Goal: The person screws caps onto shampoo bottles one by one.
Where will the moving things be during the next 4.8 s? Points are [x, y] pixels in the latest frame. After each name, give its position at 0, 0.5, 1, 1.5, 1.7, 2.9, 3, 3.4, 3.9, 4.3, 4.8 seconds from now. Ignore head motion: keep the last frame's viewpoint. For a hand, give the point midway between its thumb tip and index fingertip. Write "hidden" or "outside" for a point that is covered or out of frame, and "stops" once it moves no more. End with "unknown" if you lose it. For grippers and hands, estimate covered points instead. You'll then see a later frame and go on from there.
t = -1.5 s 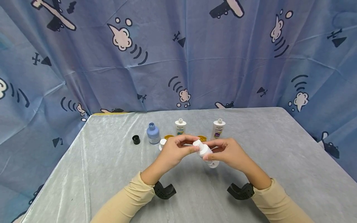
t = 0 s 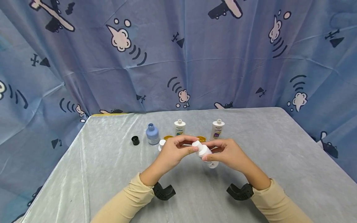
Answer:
white screw cap: [196, 145] [197, 144] [196, 143] [197, 145] [197, 145] [207, 140] [207, 141] [207, 143] stops
left hand: [204, 144] [205, 144] [204, 144] [205, 145] [205, 145] [215, 140] [215, 141] [215, 143] [215, 144] [213, 141] [190, 127]
right hand: [207, 152] [208, 151] [208, 151] [207, 152] [208, 152] [213, 147] [212, 147] [212, 150] [211, 150] [213, 145] [211, 133]

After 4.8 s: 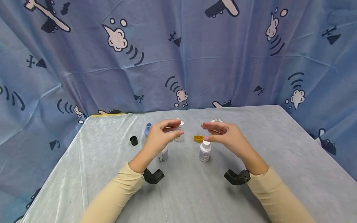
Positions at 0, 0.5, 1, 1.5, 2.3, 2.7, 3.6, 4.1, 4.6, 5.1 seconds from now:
blue bottle: [148, 131] [148, 131] [148, 131] [148, 131] [148, 131] [150, 135] [149, 134] [148, 128] [157, 120] [174, 118]
black screw cap: [134, 141] [134, 141] [134, 141] [134, 141] [134, 141] [133, 140] [134, 140] [133, 136] [136, 130] [147, 121]
left hand: [188, 127] [160, 120] [144, 122] [140, 128] [142, 135] [142, 137] [142, 138] [142, 134] [145, 127] [155, 120]
right hand: [209, 132] [182, 124] [162, 123] [155, 126] [156, 129] [156, 131] [156, 132] [154, 126] [164, 118] [181, 114]

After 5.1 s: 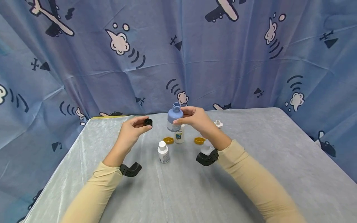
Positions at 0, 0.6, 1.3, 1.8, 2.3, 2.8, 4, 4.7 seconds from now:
blue bottle: [175, 118] [192, 125] [197, 140] [195, 147] [193, 148] [194, 148] [192, 153] [192, 154]
black screw cap: [148, 123] [166, 124] [174, 131] [176, 135] [176, 135] [176, 136] [178, 142] [180, 143]
left hand: [156, 122] [173, 125] [181, 132] [182, 134] [182, 136] [183, 136] [186, 140] [188, 142]
right hand: [182, 115] [198, 123] [202, 136] [200, 143] [197, 145] [198, 144] [194, 150] [194, 150]

